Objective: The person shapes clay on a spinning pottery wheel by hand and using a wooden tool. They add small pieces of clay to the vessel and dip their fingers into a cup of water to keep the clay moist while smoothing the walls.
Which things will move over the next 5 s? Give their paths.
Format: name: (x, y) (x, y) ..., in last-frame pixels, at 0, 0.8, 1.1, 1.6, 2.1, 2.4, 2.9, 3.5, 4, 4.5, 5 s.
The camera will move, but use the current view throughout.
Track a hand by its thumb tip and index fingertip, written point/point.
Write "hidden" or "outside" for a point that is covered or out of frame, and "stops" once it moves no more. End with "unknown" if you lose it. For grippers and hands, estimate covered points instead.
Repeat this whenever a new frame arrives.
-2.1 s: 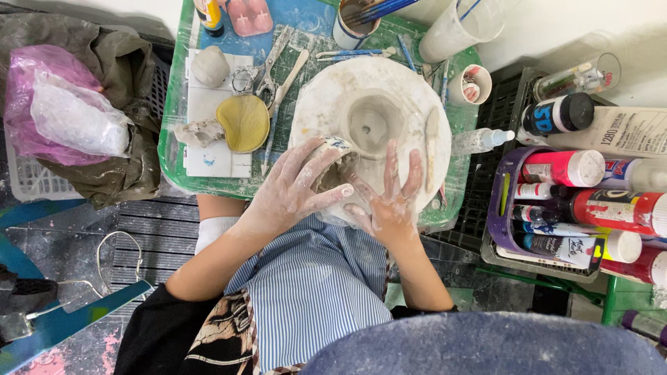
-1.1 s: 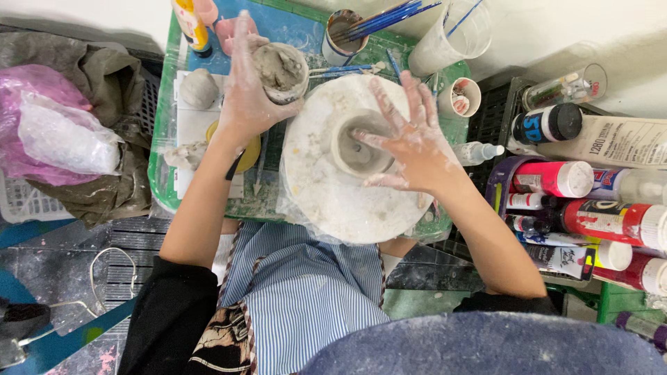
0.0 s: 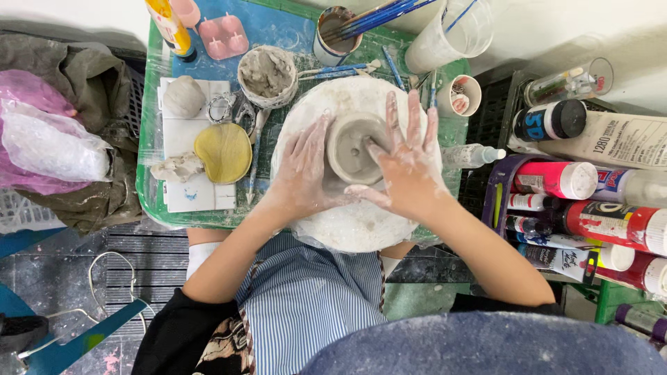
small grey clay pot: (357, 148) (357, 148) (357, 148) (357, 148) (357, 148) (361, 157) (358, 181) (386, 180) stops
wooden modelling tool: hidden hidden hidden hidden hidden (428, 205) (384, 111) (309, 139) (306, 136) (306, 136) (315, 125)
left hand: (359, 199)/(325, 118) (357, 198)/(329, 120) (356, 195)/(330, 119) (356, 196)/(329, 120) (355, 199)/(329, 121) (358, 205)/(322, 137) (343, 224)/(325, 141) (362, 228)/(349, 153) (361, 224)/(351, 161) (361, 223)/(352, 160) (352, 227)/(355, 153)
right hand: (350, 192)/(367, 140) (358, 199)/(350, 155) (359, 195)/(352, 146) (360, 194)/(349, 152) (368, 214)/(373, 157) (366, 208)/(372, 154) (372, 230)/(370, 168) (377, 228)/(395, 174) (381, 233)/(376, 188) (388, 229)/(398, 182) (398, 226)/(383, 163)

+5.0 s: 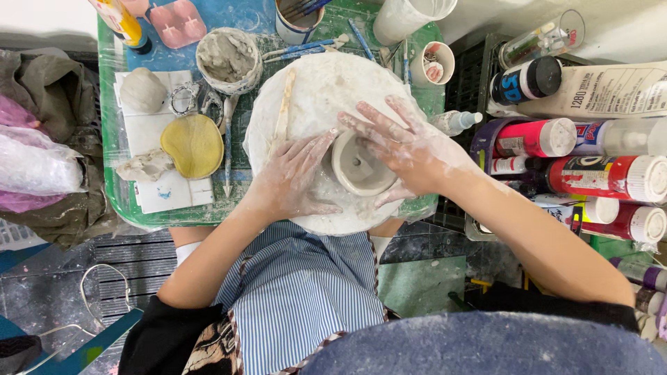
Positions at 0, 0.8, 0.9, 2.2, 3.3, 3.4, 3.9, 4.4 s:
wooden modelling tool: (283, 110) (285, 106) (285, 106) (285, 106) (292, 104) (292, 104) (292, 104) (283, 126)
left hand: (336, 212)/(328, 135) (338, 211)/(329, 133) (339, 210)/(329, 133) (337, 212)/(330, 131) (332, 209)/(327, 126) (332, 209)/(328, 126) (331, 212)/(329, 127) (353, 206)/(327, 142)
right hand: (382, 205)/(359, 142) (373, 236)/(364, 185) (377, 231)/(366, 179) (366, 209)/(361, 145) (391, 215)/(370, 161) (402, 208)/(380, 152) (394, 210)/(384, 155) (377, 227)/(387, 174)

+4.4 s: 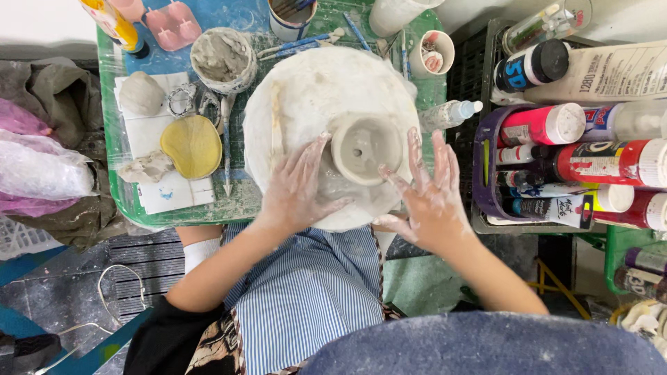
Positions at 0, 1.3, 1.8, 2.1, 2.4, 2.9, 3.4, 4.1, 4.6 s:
small grey clay pot: (366, 148) (349, 110) (344, 114) (343, 112) (337, 114) (335, 115) (329, 119) stops
wooden modelling tool: (276, 123) (345, 197) (336, 205) stops
left hand: (349, 201)/(321, 138) (283, 174)/(250, 122) (345, 164)/(308, 72) (351, 165)/(309, 79) (347, 162)/(303, 59) (345, 170)/(305, 76) (339, 177)/(296, 94) (339, 181)/(298, 99) (336, 172)/(289, 65)
right hand: (374, 222)/(382, 168) (347, 193)/(354, 153) (393, 127)/(397, 76) (392, 104)/(381, 73) (391, 101)/(377, 63) (385, 129)/(381, 85) (320, 163)/(335, 118) (330, 157)/(343, 136) (378, 130)/(379, 101)

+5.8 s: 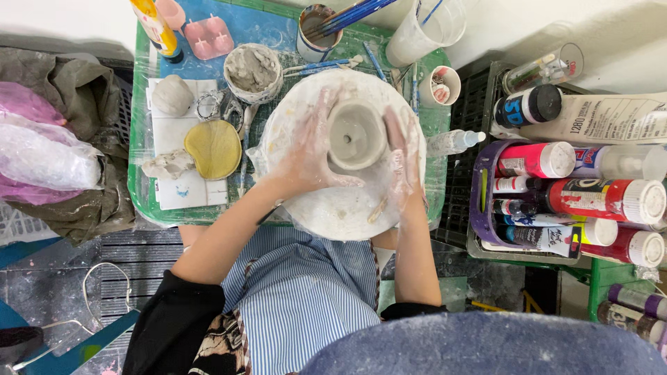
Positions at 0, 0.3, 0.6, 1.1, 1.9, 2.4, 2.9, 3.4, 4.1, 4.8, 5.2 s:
small grey clay pot: (354, 135) (356, 133) (356, 133) (356, 133) (356, 133) (347, 155) (342, 157) (342, 157) (342, 157) (340, 156) (336, 158)
wooden modelling tool: (382, 204) (382, 204) (382, 204) (382, 204) (382, 204) (395, 118) (382, 114) stops
left hand: (358, 185)/(326, 93) (349, 192)/(306, 101) (354, 199)/(307, 124) (358, 198)/(319, 126) (352, 202)/(319, 126) (340, 219)/(283, 143) (347, 214)/(316, 127) (307, 143)/(328, 82) (311, 130)/(338, 87) (313, 131)/(349, 103) (308, 137)/(345, 95)
right hand: (396, 152)/(407, 110) (391, 152)/(387, 129) (357, 170)/(360, 133) (368, 173)/(349, 140) (397, 169)/(380, 159) (416, 156)/(408, 137) (378, 165)/(374, 137) (373, 165)/(354, 128) (403, 145)/(397, 117) (358, 205)/(355, 151) (366, 189)/(358, 151)

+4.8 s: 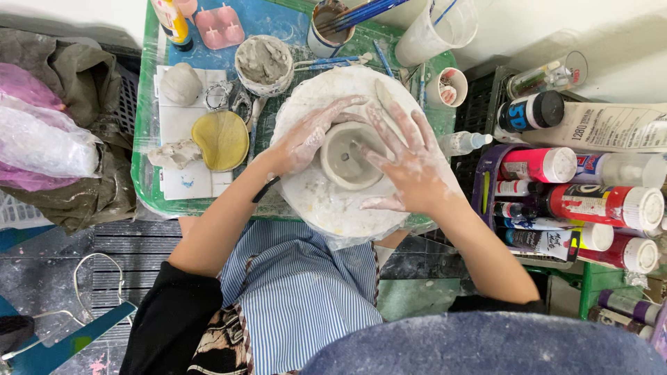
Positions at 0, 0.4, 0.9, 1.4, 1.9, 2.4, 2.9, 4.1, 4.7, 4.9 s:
left hand: (327, 129)/(362, 102) (322, 135)/(359, 94) (318, 153)/(344, 102) (325, 161)/(326, 112) (316, 155)/(319, 103) (317, 146)/(329, 104) (319, 144)/(330, 106) (332, 162)/(335, 107) (359, 199)/(338, 115) (357, 198)/(333, 115)
right hand: (365, 204)/(364, 150) (375, 189)/(368, 151) (417, 182)/(407, 152) (411, 179)/(415, 143) (385, 164)/(406, 131) (339, 144)/(337, 80) (340, 144)/(344, 79) (410, 152)/(384, 124) (423, 161)/(409, 121) (386, 170)/(399, 116)

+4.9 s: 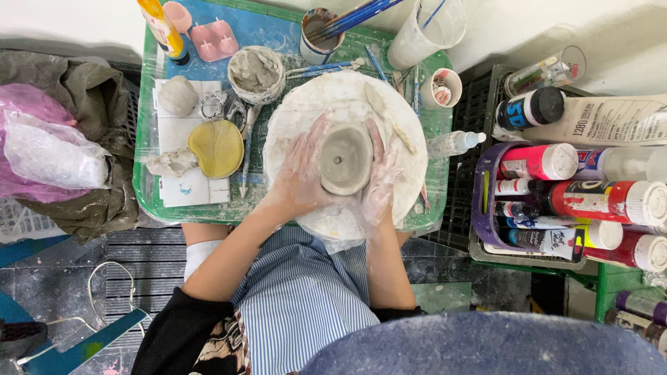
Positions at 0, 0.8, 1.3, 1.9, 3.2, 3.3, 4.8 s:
rough scrap of clay: (171, 164) (171, 164) (171, 164) hidden (169, 185) (179, 185) (166, 190)
left hand: (352, 202)/(325, 120) (353, 210)/(331, 128) (354, 206)/(324, 122) (248, 183)/(210, 138) (204, 182)/(151, 149) (218, 174)/(166, 147) (185, 190)/(165, 163)
right hand: (376, 172)/(389, 120) (359, 210)/(354, 171) (379, 183)/(387, 143) (437, 205)/(418, 153) (416, 185)/(412, 154) (398, 187)/(405, 155) (408, 194)/(421, 160)

